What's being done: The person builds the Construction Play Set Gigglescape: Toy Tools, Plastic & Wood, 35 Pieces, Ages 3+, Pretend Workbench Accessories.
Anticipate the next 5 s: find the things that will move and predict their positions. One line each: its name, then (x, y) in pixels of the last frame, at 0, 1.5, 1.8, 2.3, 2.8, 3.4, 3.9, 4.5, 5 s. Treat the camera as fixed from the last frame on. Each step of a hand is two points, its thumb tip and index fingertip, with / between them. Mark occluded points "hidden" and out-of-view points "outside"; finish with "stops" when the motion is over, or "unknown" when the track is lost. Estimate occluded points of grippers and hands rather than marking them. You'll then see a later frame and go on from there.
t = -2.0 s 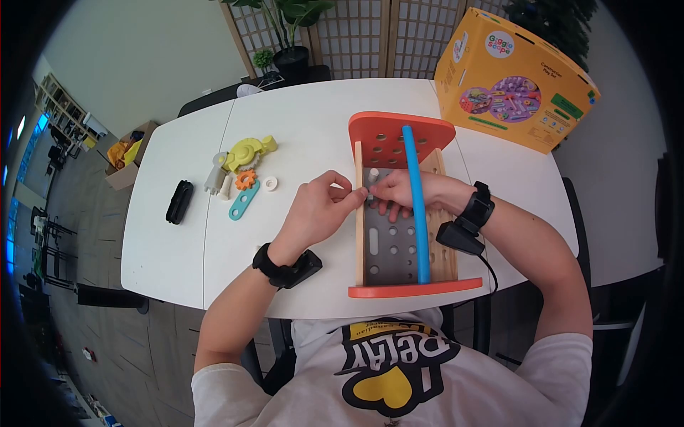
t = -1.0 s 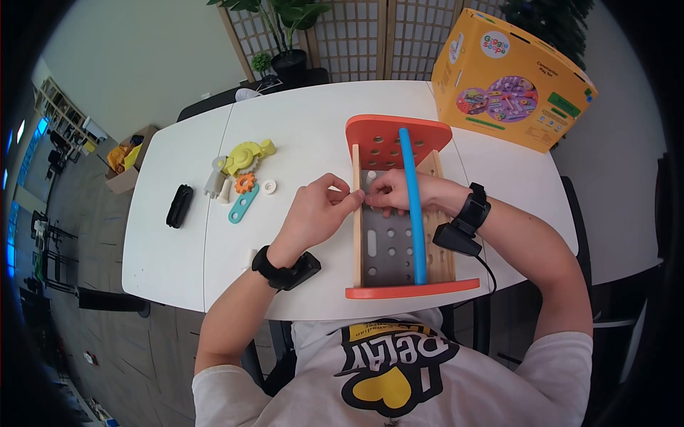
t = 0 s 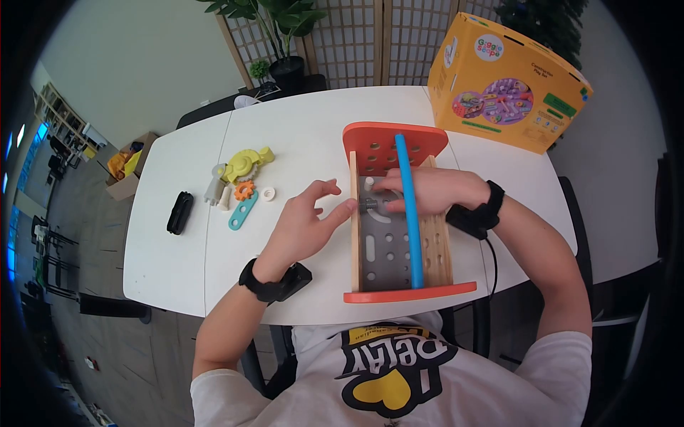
wooden toy workbench with red ends: (400, 219) (360, 188) (358, 150) (356, 135) (354, 148) stops
gray toy bolt: (367, 204) (371, 161) (374, 88) (385, 135) (383, 165) (382, 171) stops
gray toy nut: (362, 204) (366, 153) hidden hidden hidden hidden hidden hidden hidden
white toy bolt: (253, 263) (253, 263) (253, 263) (253, 263) (253, 263) (253, 263) (251, 266) (252, 236) (252, 236)
left hand: (354, 208)/(341, 199) (255, 155)/(287, 182) (244, 144)/(267, 139) (273, 198)/(275, 137) (261, 211)/(281, 168) (234, 246)/(234, 235) (255, 282)/(259, 266) (228, 221)/(228, 207) (221, 211)/(221, 214)
right hand: (386, 204)/(384, 195) (443, 121)/(415, 141) (474, 109)/(434, 114) (431, 178)/(428, 129) (425, 188)/(423, 149) (439, 162)/(441, 134) (405, 172)/(396, 136) (343, 205)/(328, 179) (251, 220)/(246, 203)

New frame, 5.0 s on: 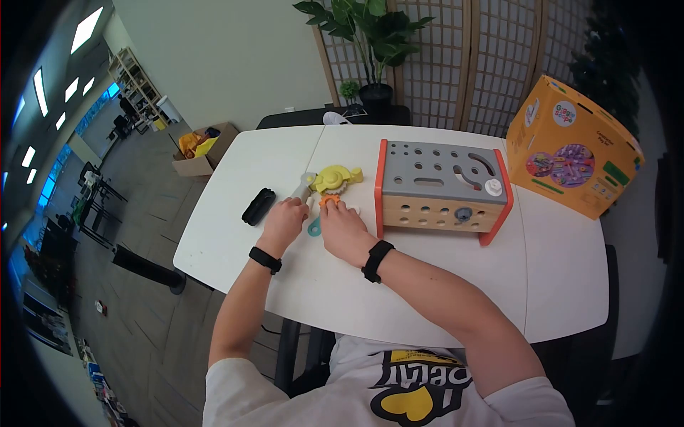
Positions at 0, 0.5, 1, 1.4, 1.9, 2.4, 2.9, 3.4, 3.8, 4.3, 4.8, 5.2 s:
orange toy gear: (330, 199) (320, 197) (307, 195) (315, 221) (385, 244) (416, 247) (424, 234) (424, 228) (423, 225) (431, 215) stops
white toy bolt: (310, 206) (310, 207) (293, 206) (326, 210) (388, 231) (419, 233) (425, 224) (426, 222) (425, 227) hidden hidden hidden
left hand: (303, 216)/(302, 218) (305, 221)/(306, 218) (283, 218)/(283, 207) (311, 231)/(305, 207) (374, 255)/(374, 236) (405, 257)/(407, 239) (417, 246)/(410, 228) (419, 244)/(406, 230) (424, 235)/(432, 192) (421, 229)/(436, 189) (425, 222)/(436, 190) (425, 222)/(436, 190)
right hand: (332, 231)/(331, 215) (334, 217)/(332, 208) (315, 191)/(310, 194) (327, 222)/(333, 193) (389, 260)/(396, 237) (420, 257)/(422, 238) (429, 246)/(431, 226) (434, 240)/(428, 221) (436, 235)/(424, 222) (435, 224)/(429, 210) (444, 219)/(434, 209) (443, 217)/(436, 206)

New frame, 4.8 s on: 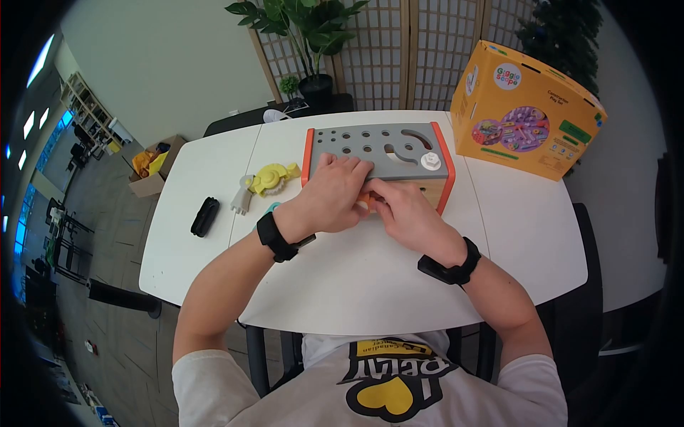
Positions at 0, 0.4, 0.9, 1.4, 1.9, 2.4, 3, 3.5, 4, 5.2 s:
wooden toy workbench with red ends: (378, 168) (378, 168) (377, 169) (375, 191) (376, 201) (379, 200) (379, 200) (379, 200) (379, 200) (405, 192)
gray toy bolt: hidden hidden (400, 192) (406, 216) (411, 227) (412, 229) (412, 229) (412, 229) (412, 229) (448, 205)
orange toy gear: (367, 199) (364, 195) (358, 196) (363, 224) (368, 236) (366, 237) (366, 237) (366, 237) (366, 237) (414, 222)
white toy bolt: hidden hidden (358, 201) (365, 231) (368, 243) (368, 245) (368, 245) (368, 245) (368, 245) (417, 228)
yellow and gray toy circular saw: (268, 179) (268, 179) (268, 179) (268, 179) (268, 179) (268, 179) (263, 155) (286, 143) (310, 154) (379, 150)
left hand: (361, 209)/(367, 174) (361, 208)/(368, 174) (332, 180)/(329, 157) (284, 198)/(295, 190) (288, 260)/(292, 244) (270, 218)/(266, 205) (242, 175)/(243, 153) (296, 151)/(284, 117) (329, 167)/(306, 121) (283, 247)/(271, 234)
right hand: (378, 202)/(366, 194) (377, 200)/(368, 191) (408, 170)/(412, 155) (421, 201)/(421, 165) (424, 216)/(424, 175) stops

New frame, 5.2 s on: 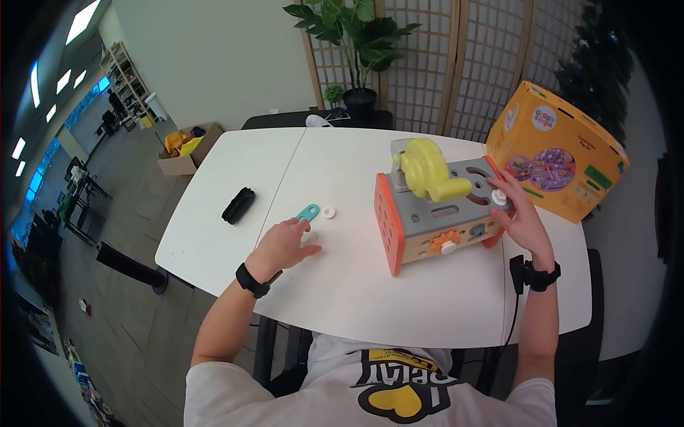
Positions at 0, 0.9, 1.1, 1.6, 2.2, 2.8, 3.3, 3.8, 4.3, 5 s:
gray toy bolt: (478, 231) (483, 226) (483, 226) (483, 226) (461, 178) (443, 182) stops
orange toy gear: (446, 241) (453, 237) (453, 237) (453, 237) (421, 183) (406, 187) stops
white toy bolt: (448, 248) (457, 243) (456, 243) (457, 244) (421, 177) (407, 178) stops
white toy bolt: (308, 237) (368, 203) (374, 201) (380, 196) (362, 197) (358, 220) (358, 227) (358, 227) (358, 227) hidden
white toy nut: (328, 212) (328, 212) (328, 212) (328, 212) hidden hidden hidden (366, 223) (390, 235) (379, 226)
yellow and gray toy circular saw: (425, 171) (441, 165) (440, 166) (437, 167) (375, 121) (372, 156) stops
left hand: (315, 247)/(305, 233) (372, 209)/(373, 197) (375, 207)/(376, 196) (395, 267)/(410, 203) (377, 236)/(360, 161) (360, 207)/(355, 186) (331, 218)/(335, 209) (373, 244)/(363, 208) (353, 218)/(348, 200) (355, 230)/(353, 225)
right hand: (489, 213)/(489, 182) (493, 203)/(503, 171) (493, 204)/(503, 173) (489, 242)/(489, 209) (498, 224)/(495, 185) (483, 230)/(484, 194) (459, 233)/(459, 218) (391, 245)/(387, 224) (395, 242)/(394, 233) (385, 229)/(383, 225)

